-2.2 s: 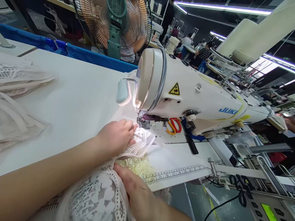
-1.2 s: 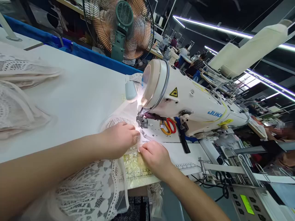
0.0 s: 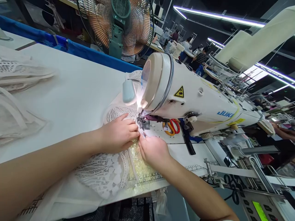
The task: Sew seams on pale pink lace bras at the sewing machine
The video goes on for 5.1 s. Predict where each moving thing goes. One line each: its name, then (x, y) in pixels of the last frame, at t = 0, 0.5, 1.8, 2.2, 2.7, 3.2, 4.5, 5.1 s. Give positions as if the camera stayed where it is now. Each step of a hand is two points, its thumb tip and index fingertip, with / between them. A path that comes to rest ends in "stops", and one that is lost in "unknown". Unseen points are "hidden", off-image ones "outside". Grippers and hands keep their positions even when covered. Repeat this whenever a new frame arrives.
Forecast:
pale pink lace bra: (113, 155) (112, 149) (117, 150) (119, 149) (121, 148) (120, 147) (123, 141) (126, 135)
left hand: (132, 139)/(137, 139) (127, 128)/(135, 131) (129, 126)/(128, 126) (133, 128)/(130, 132) (132, 126)/(131, 127) (134, 126)/(132, 128) (128, 121)/(132, 123) (121, 146)/(126, 119)
right hand: (141, 144)/(139, 136) (137, 146)/(138, 132) (129, 155)/(128, 157) (136, 153)/(135, 142) (139, 149)/(136, 140) (140, 149)/(136, 140) (142, 143)/(139, 139) (148, 155)/(138, 141)

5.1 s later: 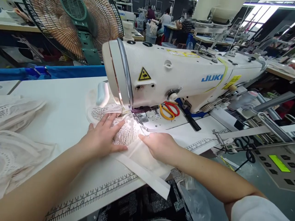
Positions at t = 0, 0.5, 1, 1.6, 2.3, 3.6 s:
pale pink lace bra: (127, 135) (125, 128) (126, 125) (124, 120) (127, 119) (120, 110)
left hand: (125, 146)/(123, 121) (122, 134)/(120, 116) (120, 124)/(119, 113) (130, 152)/(127, 135) (124, 136)/(123, 123) (131, 129)/(131, 131)
right hand: (152, 145)/(140, 137) (150, 143)/(137, 125) (154, 146)/(142, 136) (159, 152)/(150, 154) (154, 143)/(146, 142) (145, 143)/(137, 124)

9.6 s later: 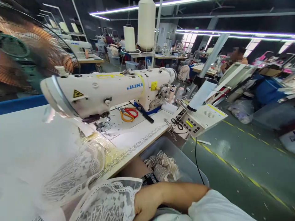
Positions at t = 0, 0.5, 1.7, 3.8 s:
pale pink lace bra: (90, 187) (90, 180) (103, 177) (111, 176)
right hand: outside (123, 159)/(128, 161) (124, 151)/(120, 150) unknown

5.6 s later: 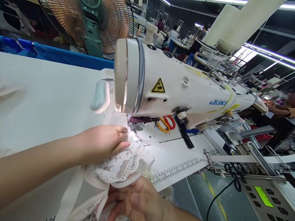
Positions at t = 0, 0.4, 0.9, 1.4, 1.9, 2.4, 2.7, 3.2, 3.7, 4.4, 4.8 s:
pale pink lace bra: (108, 175) (105, 181) (102, 174) (100, 166) (83, 163) (83, 159) (84, 148) (84, 132) (83, 124) (93, 129) (99, 164)
right hand: (134, 201)/(101, 182) (126, 204)/(107, 185) (118, 207)/(105, 179) (108, 198)/(103, 167) (124, 188)/(119, 160) (147, 162)/(137, 160) (144, 158)/(138, 158) (144, 155)/(132, 139) (143, 158)/(132, 135) (139, 162)/(135, 149) (113, 180)/(111, 173)

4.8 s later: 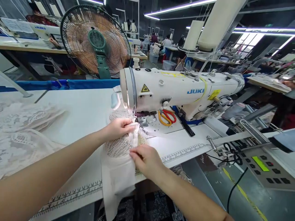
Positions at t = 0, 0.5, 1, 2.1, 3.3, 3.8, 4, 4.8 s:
pale pink lace bra: (119, 146) (124, 148) (126, 145) (128, 140) (129, 141) (129, 137) (130, 134) (128, 127)
left hand: (135, 126)/(124, 128) (133, 128)/(130, 134) (133, 127)/(132, 132) (131, 122)/(132, 125) (132, 155)/(134, 135) (131, 146)/(132, 130) (129, 144)/(129, 128) (124, 133)/(124, 119)
right hand: (129, 156)/(128, 153) (143, 145)/(138, 138) (143, 144)/(139, 136) (143, 138)/(139, 133) (149, 149)/(142, 142) (148, 141)/(141, 135) (147, 140)/(141, 134) (151, 144)/(140, 129)

